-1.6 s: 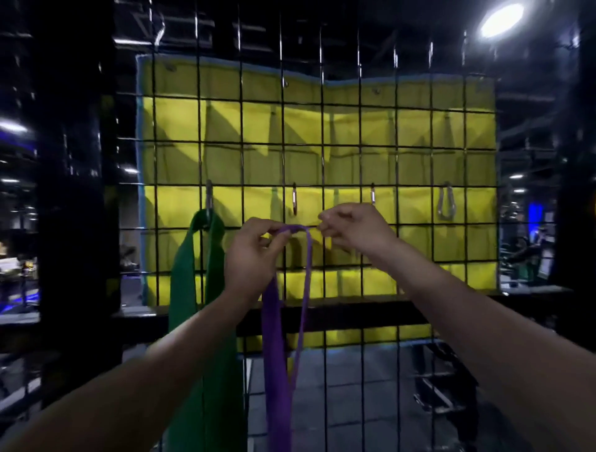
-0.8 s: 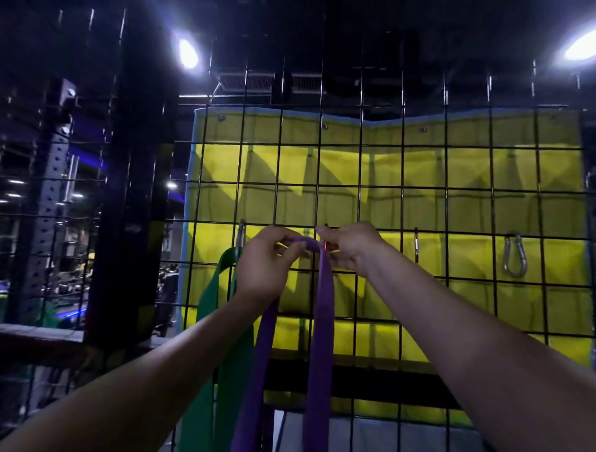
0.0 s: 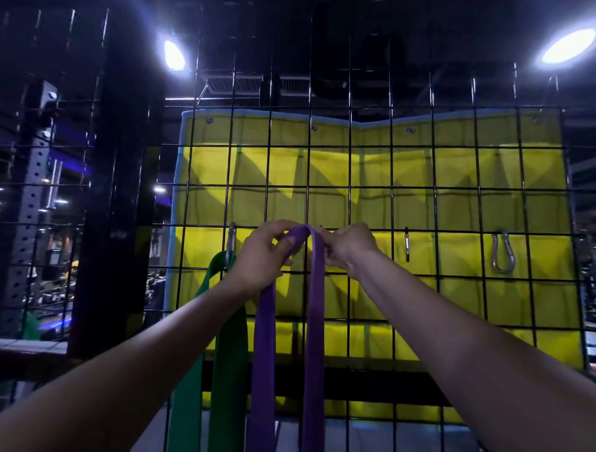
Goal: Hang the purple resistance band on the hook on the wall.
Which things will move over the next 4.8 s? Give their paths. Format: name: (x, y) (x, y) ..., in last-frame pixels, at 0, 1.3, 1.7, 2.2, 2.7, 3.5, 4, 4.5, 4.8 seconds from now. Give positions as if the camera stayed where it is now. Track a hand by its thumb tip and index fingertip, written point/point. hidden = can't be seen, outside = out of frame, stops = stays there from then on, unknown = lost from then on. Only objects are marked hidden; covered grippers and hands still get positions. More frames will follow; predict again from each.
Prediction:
purple resistance band: (315, 345) (333, 360) (334, 363) (340, 368) (340, 366) (338, 352) (338, 359) stops
left hand: (293, 234)/(302, 223) (310, 242)/(314, 244) (315, 251)/(315, 250) (324, 246)/(329, 240) (326, 245)/(328, 239) (318, 240)/(319, 233) (322, 244)/(326, 246) (316, 276)/(321, 267) (319, 256)/(321, 249)
right hand: (309, 227)/(318, 242) (310, 226)/(330, 242) (314, 228)/(333, 238) (323, 251)/(331, 243) (334, 251)/(329, 253) (320, 233)/(322, 242) (322, 237)/(325, 242) (323, 236)/(326, 243) (327, 250)/(321, 252)

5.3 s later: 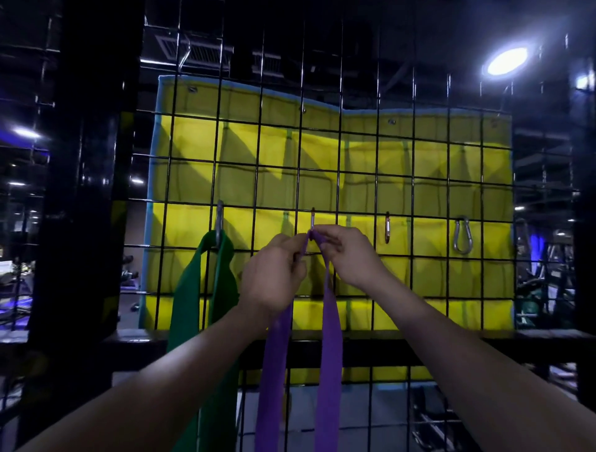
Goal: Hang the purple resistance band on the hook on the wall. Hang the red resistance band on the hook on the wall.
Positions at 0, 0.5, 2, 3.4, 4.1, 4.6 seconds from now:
purple resistance band: (332, 349) (337, 416) (304, 333) stops
left hand: (304, 257)/(311, 230) (289, 343)/(293, 283) outside unknown
right hand: (325, 247)/(309, 227) (327, 327)/(332, 299) outside unknown

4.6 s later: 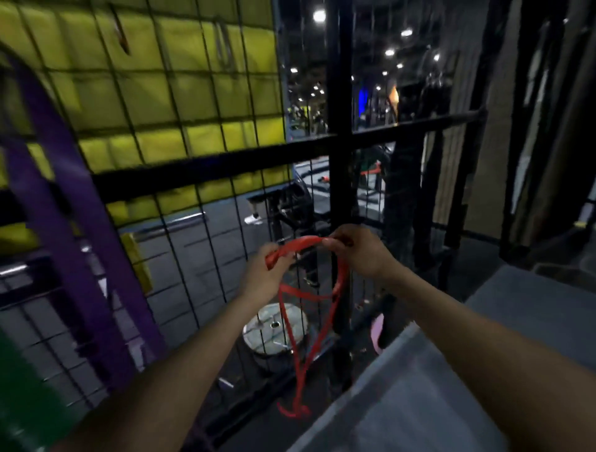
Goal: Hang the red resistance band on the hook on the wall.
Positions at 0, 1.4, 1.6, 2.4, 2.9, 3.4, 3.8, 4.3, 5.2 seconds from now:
red resistance band: (312, 296) (307, 246) (298, 236) (143, 165) (151, 157) (163, 157) (168, 158) (169, 161) (187, 186)
left hand: (290, 251)/(288, 258) (227, 114)/(248, 118) (234, 127)/(232, 126) (98, 8)/(102, 9) (93, 6)/(98, 9) (93, 4)/(98, 5) outside outside (119, 51)/(118, 38)
right hand: (323, 240)/(329, 248) (287, 166)/(290, 167) (265, 120)/(266, 120) (108, 9)/(131, 33) (92, 14)/(109, 30) (98, 12)/(103, 17) (95, 9)/(100, 14) (90, 4)/(101, 21) (115, 1)/(115, 17)

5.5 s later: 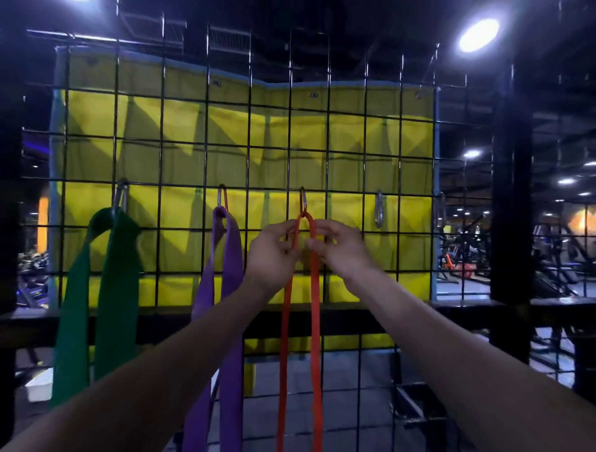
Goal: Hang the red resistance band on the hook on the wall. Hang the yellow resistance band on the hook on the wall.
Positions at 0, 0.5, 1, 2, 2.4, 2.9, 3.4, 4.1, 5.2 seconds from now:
red resistance band: (316, 336) (335, 400) (347, 280) stops
yellow resistance band: hidden hidden hidden hidden hidden hidden hidden outside (407, 350)
left hand: (297, 248)/(297, 218) (288, 298)/(293, 264) (375, 399)/(373, 371) unknown
right hand: (306, 240)/(307, 226) (328, 284)/(314, 247) (401, 410)/(398, 374) unknown

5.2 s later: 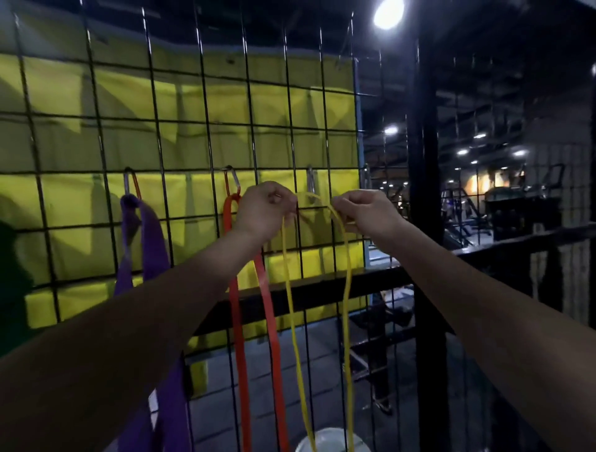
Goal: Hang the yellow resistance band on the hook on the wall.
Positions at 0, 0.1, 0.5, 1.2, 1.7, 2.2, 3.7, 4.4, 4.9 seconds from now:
yellow resistance band: (346, 312) (322, 308) (319, 281) (313, 259) (318, 254) (320, 252) (316, 251) (318, 264) (328, 274)
left hand: (292, 200)/(295, 202) (292, 194)/(296, 196) (298, 185)/(302, 187) (299, 174)/(300, 173) (297, 169)/(300, 168) (301, 175)/(300, 172) (302, 175)/(303, 177) (299, 191)/(302, 190) (312, 207)/(312, 191)
right hand: (331, 200)/(330, 211) (326, 191)/(325, 201) (302, 174)/(308, 181) (296, 172)/(299, 179) (298, 178)/(300, 180) (291, 168)/(294, 178) (294, 168)/(303, 177) (298, 167)/(306, 180) (310, 173)/(308, 180)

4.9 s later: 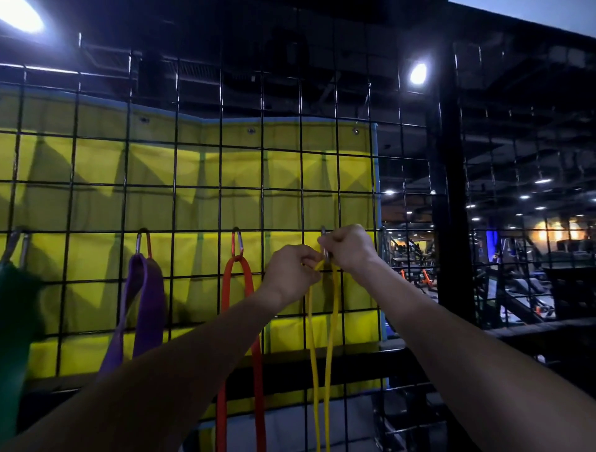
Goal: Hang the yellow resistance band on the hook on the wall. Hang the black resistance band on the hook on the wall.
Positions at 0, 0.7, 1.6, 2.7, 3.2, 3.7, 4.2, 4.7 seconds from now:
yellow resistance band: (330, 354) (331, 422) outside stops
left hand: (318, 274)/(321, 256) (313, 343)/(313, 326) outside unknown
right hand: (319, 237)/(319, 243) (336, 333)/(336, 323) outside unknown

